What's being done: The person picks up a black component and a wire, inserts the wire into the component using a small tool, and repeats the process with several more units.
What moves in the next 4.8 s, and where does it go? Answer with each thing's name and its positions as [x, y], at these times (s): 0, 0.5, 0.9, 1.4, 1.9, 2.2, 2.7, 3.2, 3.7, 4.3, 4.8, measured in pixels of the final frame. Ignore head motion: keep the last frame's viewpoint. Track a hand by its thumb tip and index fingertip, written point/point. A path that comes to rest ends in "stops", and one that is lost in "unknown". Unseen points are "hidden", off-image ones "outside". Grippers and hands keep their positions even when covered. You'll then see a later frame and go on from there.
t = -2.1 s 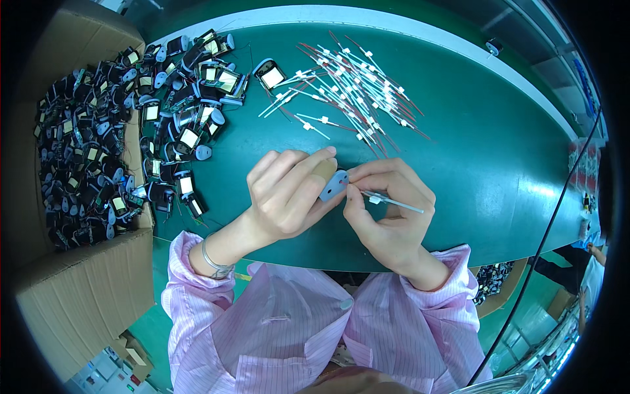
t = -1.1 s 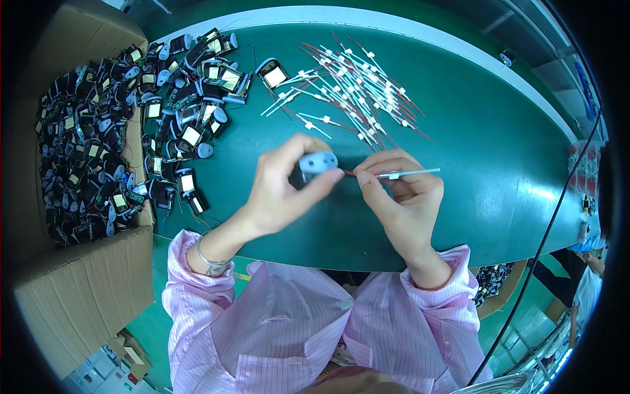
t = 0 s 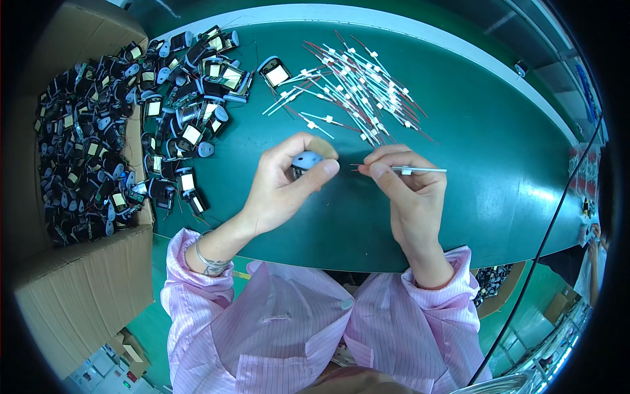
black component with blue-grey cap: [305, 163] [336, 183] [335, 184] [334, 186] [333, 186] [333, 185] [335, 186] [334, 186] [332, 175] [336, 175] [338, 175]
white-sleeved wire with red leads: [404, 169] [403, 184] [400, 190] [400, 195] [391, 200] [390, 200] [384, 200] [378, 201] [349, 183] [339, 176] [343, 178]
left hand: [334, 171]/[334, 162] [351, 194]/[350, 162] [351, 194]/[350, 166] [351, 195]/[349, 167] [348, 194]/[350, 167] [348, 194]/[352, 166] [349, 193]/[353, 166] [348, 192]/[353, 166] [343, 184]/[345, 154] [343, 194]/[344, 160] [343, 191]/[351, 164]
right hand: [371, 169]/[371, 162] [365, 186]/[369, 177] [362, 191]/[365, 184] [359, 192]/[364, 186] stops

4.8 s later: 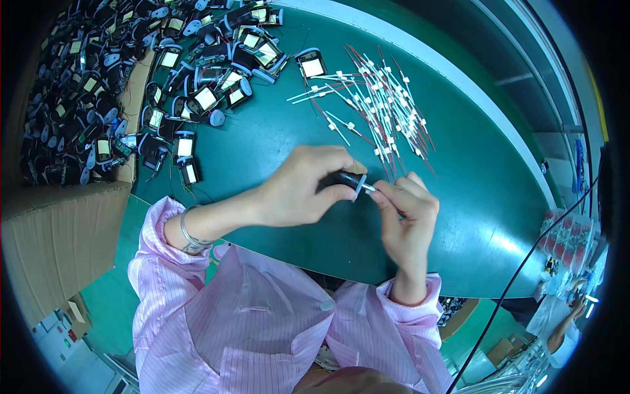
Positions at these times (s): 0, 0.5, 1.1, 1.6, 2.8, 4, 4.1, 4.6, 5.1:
black component with blue-grey cap: [346, 182] [358, 158] [448, 41] stops
black component with blue-grey cap: [190, 171] [190, 171] [182, 171] [288, 113] [331, 175] [338, 176] [338, 175] [339, 173] [343, 185]
white-sleeved wire with red leads: [371, 189] [367, 179] [458, 60] stops
white-sleeved wire with red leads: [350, 126] [350, 126] [350, 126] [360, 140] [390, 182] [382, 183] [385, 180] [385, 188] [375, 197]
left hand: [349, 199]/[364, 175] [333, 176]/[330, 142] [202, 167]/[191, 157] [299, 133]/[304, 83] [358, 197]/[357, 192] [352, 196]/[354, 192] [352, 195]/[355, 192] [349, 195]/[348, 193] [341, 207]/[342, 204]
right hand: [372, 197]/[375, 192] [384, 172]/[384, 170] [375, 113]/[374, 107] [368, 145]/[370, 138] [393, 179]/[385, 174] [368, 196]/[376, 191] [367, 197]/[375, 191] [364, 195]/[373, 188] [353, 203]/[359, 198]

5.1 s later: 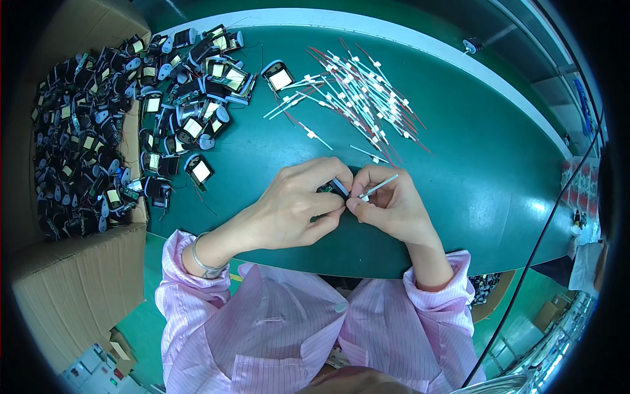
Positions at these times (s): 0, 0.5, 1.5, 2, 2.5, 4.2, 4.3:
black component with blue-grey cap: [332, 189] [321, 182] [327, 168] [348, 175] [357, 185] [382, 202] [381, 202]
white-sleeved wire with red leads: [366, 195] [377, 179] [406, 164] [413, 171] [422, 197] [436, 216] [438, 216]
left hand: [335, 211]/[335, 209] [338, 197]/[343, 194] [334, 165]/[336, 133] [349, 189]/[354, 150] [352, 208]/[352, 172] [347, 224]/[351, 190] [347, 224]/[353, 190]
right hand: [347, 204]/[352, 198] [358, 189]/[354, 181] [387, 166]/[381, 159] [384, 173]/[384, 163] [382, 198]/[391, 192] [376, 212]/[385, 205] [377, 211]/[386, 204]

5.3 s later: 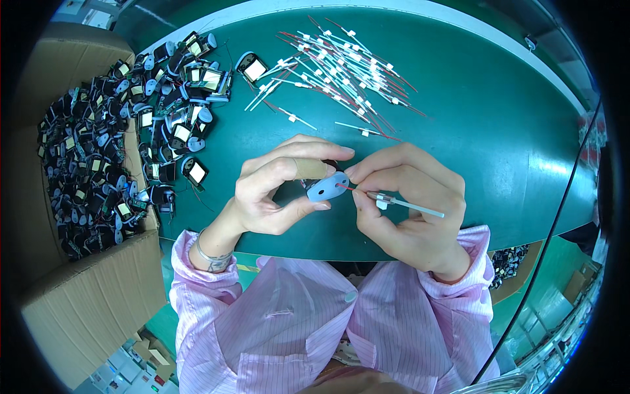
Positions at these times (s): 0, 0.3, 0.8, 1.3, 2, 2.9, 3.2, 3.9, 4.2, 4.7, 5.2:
black component with blue-grey cap: [325, 185] [324, 178] [311, 172] [313, 166] [312, 152] outside stops
black component with blue-grey cap: [195, 171] [195, 171] [195, 171] [195, 171] [195, 171] [208, 167] [285, 130] [299, 152] [298, 152] [319, 166] [317, 171]
white-sleeved wire with red leads: [387, 200] [368, 192] [302, 177] [307, 170] [297, 168] outside stops
white-sleeved wire with red leads: [365, 132] [365, 132] [365, 132] [365, 132] [365, 132] [359, 135] [346, 160] [356, 155] [358, 156] [389, 150] [386, 171]
left hand: [332, 205]/[334, 173] [334, 201]/[333, 159] [334, 187]/[334, 147] [326, 178]/[334, 146] [320, 159]/[311, 125] [218, 164]/[206, 155] [281, 125]/[302, 111] [323, 167]/[327, 166] [323, 166]/[327, 163] [335, 178]/[331, 143] [338, 179]/[329, 153]
right hand: [362, 195]/[365, 189] [352, 187]/[354, 174] [364, 175]/[360, 158] [367, 169]/[362, 160] [355, 156]/[358, 154] [375, 142]/[367, 135] [351, 154]/[348, 145] [337, 170]/[334, 148] [340, 165]/[336, 154] [360, 156]/[359, 149] [352, 174]/[357, 165]

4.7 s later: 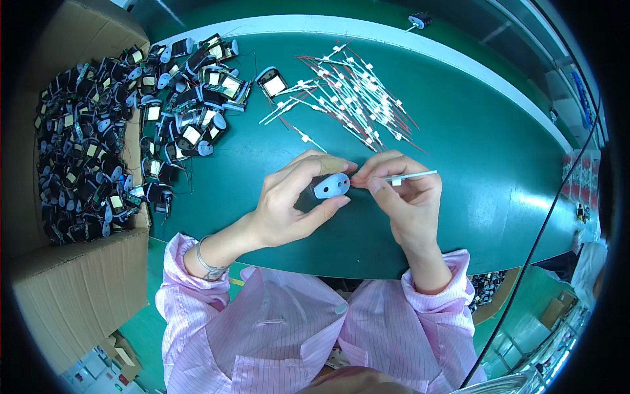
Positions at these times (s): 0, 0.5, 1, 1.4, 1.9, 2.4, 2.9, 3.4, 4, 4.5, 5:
black component with blue-grey cap: [328, 187] [328, 191] [329, 192] [332, 195] [335, 196] [322, 179] [315, 182] [304, 184] [323, 185] [320, 168] [362, 0]
white-sleeved wire with red leads: [397, 179] [394, 196] [395, 199] [390, 206] [381, 213] [342, 195] [312, 194] [307, 197] [323, 193] [315, 183] [330, 13]
left hand: [343, 200]/[345, 167] [345, 201]/[343, 176] [344, 202]/[344, 178] [343, 202]/[343, 178] [342, 200]/[347, 174] [329, 193]/[343, 168] [322, 195]/[343, 176] [327, 197]/[342, 163] [333, 203]/[340, 176] [327, 167]/[333, 146] [268, 77]/[259, 68]
right hand: [369, 182]/[370, 176] [361, 198]/[367, 190] [358, 200]/[366, 192] [353, 202]/[360, 196] [348, 202]/[356, 197] [358, 196]/[351, 181] [359, 193]/[349, 177] [369, 189]/[367, 183] [359, 202]/[361, 196] [360, 172]/[361, 172] [388, 95]/[384, 92]

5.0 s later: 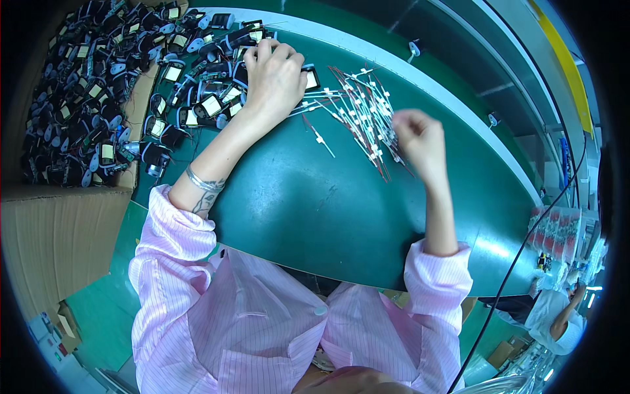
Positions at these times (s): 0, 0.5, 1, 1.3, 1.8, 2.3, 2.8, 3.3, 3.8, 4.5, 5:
black component with blue-grey cap: [307, 78] [315, 110] [320, 160] [323, 176] [337, 176] [344, 186] [343, 193] stops
white-sleeved wire with red leads: hidden [379, 159] [371, 185] [376, 182] [408, 180] [405, 196] [397, 208] [392, 210] stops
left hand: [300, 76]/[295, 65] [317, 102]/[322, 91] [340, 172]/[344, 171] [349, 191]/[345, 189] [350, 181]/[365, 166] [353, 201]/[360, 171] [352, 208]/[358, 178] [351, 208]/[358, 183] stops
right hand: [399, 124]/[395, 120] [377, 162]/[388, 163] [382, 177]/[375, 173] [380, 181]/[377, 175] [395, 181]/[393, 176] [379, 193]/[387, 185] [371, 201]/[382, 195] [369, 202]/[379, 199] stops

